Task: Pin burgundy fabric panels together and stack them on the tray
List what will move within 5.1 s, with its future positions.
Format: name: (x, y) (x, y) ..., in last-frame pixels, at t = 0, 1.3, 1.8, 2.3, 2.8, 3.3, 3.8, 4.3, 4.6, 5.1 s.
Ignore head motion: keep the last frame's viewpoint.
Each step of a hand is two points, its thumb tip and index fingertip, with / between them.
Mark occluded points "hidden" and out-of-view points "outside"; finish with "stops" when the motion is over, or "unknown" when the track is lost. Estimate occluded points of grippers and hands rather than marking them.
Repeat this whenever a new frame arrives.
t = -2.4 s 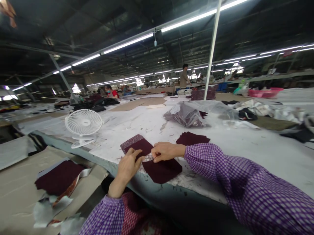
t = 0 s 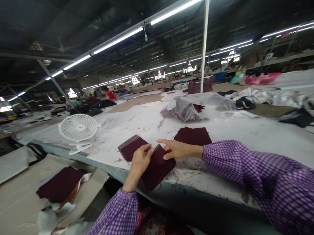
burgundy fabric panel: (156, 167) (162, 169) (162, 169) (160, 169) (157, 170) (155, 171) (155, 171) (168, 156) (192, 136) (193, 138)
left hand: (152, 149)/(151, 145) (157, 150)/(161, 152) (155, 152)/(159, 152) (149, 155)/(153, 158) (141, 160)/(144, 163) (138, 163)/(141, 164) (138, 157)/(141, 153) (139, 156)/(141, 158) (138, 153)/(140, 152) (138, 152)/(140, 154)
right hand: (165, 159)/(156, 141) (166, 150)/(164, 151) (166, 150)/(159, 149) (169, 150)/(159, 153) (160, 153)/(148, 158) (158, 152)/(146, 159) (153, 158)/(141, 158) (171, 146)/(173, 143) (193, 130)/(193, 128) (195, 131)/(185, 128)

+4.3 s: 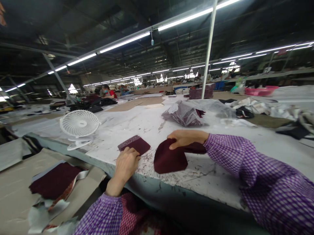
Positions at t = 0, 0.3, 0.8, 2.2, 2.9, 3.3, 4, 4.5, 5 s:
burgundy fabric panel: (170, 157) (194, 140) (194, 143) (197, 140) stops
burgundy fabric panel: (135, 145) (135, 145) (135, 144) (111, 157) (153, 167) (155, 170) (161, 171) stops
left hand: (139, 156)/(140, 158) (138, 154)/(140, 153) (138, 153)/(140, 154) (96, 158)/(90, 160) (159, 182)/(162, 182) (142, 144)/(148, 152) (151, 156)/(157, 153) stops
right hand: (171, 148)/(174, 146) (194, 135)/(194, 133) (196, 136)/(186, 132) (139, 148)/(138, 147) (158, 164)/(155, 145) (159, 161)/(148, 140) (167, 154)/(162, 154) (166, 155)/(164, 155) (165, 153)/(157, 149)

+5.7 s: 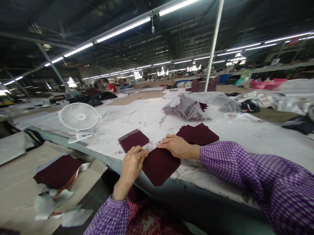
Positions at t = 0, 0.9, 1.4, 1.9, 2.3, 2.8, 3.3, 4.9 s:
burgundy fabric panel: (160, 165) (159, 167) (159, 167) (159, 168) (159, 166) (193, 132) (199, 133) (199, 133)
burgundy fabric panel: (133, 140) (133, 140) (133, 140) (133, 140) (133, 140) (133, 140) (130, 138) (60, 169)
left hand: (146, 153)/(150, 154) (141, 158)/(143, 159) (137, 160)/(140, 162) (130, 163)/(135, 160) (138, 171)/(141, 164) (138, 148)/(139, 146) (127, 143)/(127, 144) (65, 165)/(59, 167)
right hand: (169, 148)/(159, 149) (162, 150)/(149, 155) (159, 149)/(146, 156) (155, 152)/(141, 159) (154, 158)/(152, 150) (189, 124)/(184, 123) unknown

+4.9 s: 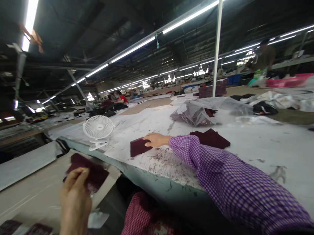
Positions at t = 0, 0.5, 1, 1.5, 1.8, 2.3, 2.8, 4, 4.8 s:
burgundy fabric panel: (87, 171) (162, 163) (169, 168) (172, 171) (172, 171) (172, 172) (170, 171) (171, 173) (191, 146)
left hand: (90, 168)/(85, 170) (172, 177)/(176, 179) (162, 151)/(162, 149) (165, 153)/(169, 152) (167, 153)/(171, 154) (166, 153)/(171, 154) (157, 159)/(160, 161) (148, 165)/(150, 168) (144, 152)/(145, 152)
right hand: (146, 145)/(143, 140) (172, 160)/(165, 144) (179, 160)/(167, 148) (178, 154)/(176, 156) (178, 153)/(175, 156) (175, 153)/(169, 153) (179, 154)/(169, 155) (167, 157)/(156, 165) (189, 136)/(189, 137)

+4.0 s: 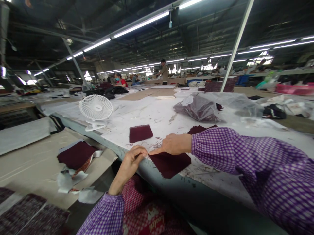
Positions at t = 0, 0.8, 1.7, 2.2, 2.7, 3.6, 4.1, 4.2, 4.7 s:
burgundy fabric panel: (170, 163) (194, 140) (210, 136) stops
burgundy fabric panel: (141, 133) (141, 131) (165, 165) (161, 165) (163, 165) (164, 165) (163, 166) (163, 166) (165, 163)
left hand: (147, 152)/(148, 156) (143, 139)/(143, 139) (162, 152)/(161, 156) (160, 145)/(160, 146) (160, 145)/(166, 144) (161, 145)/(167, 147) (153, 149)/(156, 152) stops
right hand: (167, 147)/(154, 153) (194, 130)/(193, 131) (175, 162)/(169, 161) (177, 177)/(170, 160) (174, 152)/(170, 150) (174, 148)/(165, 146) (178, 147)/(166, 148) (176, 148)/(166, 149) (164, 146)/(161, 140)

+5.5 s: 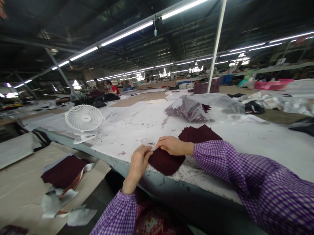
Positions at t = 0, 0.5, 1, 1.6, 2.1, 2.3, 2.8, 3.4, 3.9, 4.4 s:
burgundy fabric panel: (166, 161) (167, 161) (166, 163) (166, 163) (172, 160) (174, 157) (196, 135) (190, 145) (181, 159) (176, 161)
left hand: (150, 151)/(154, 149) (149, 155)/(152, 157) (145, 157)/(146, 157) (142, 156)/(145, 158) (146, 158)/(147, 153) (150, 156)/(150, 152) (145, 160)/(146, 155) (172, 142)/(165, 137) (164, 147)/(164, 147) (167, 148)/(164, 153)
right hand: (162, 147)/(156, 150) (164, 149)/(155, 153) (165, 151)/(151, 154) (161, 153)/(146, 158) (159, 154)/(158, 151) (166, 148)/(169, 146) (187, 125)/(181, 120) (184, 134)/(183, 133) (168, 151)/(172, 142) (171, 138)/(176, 143)

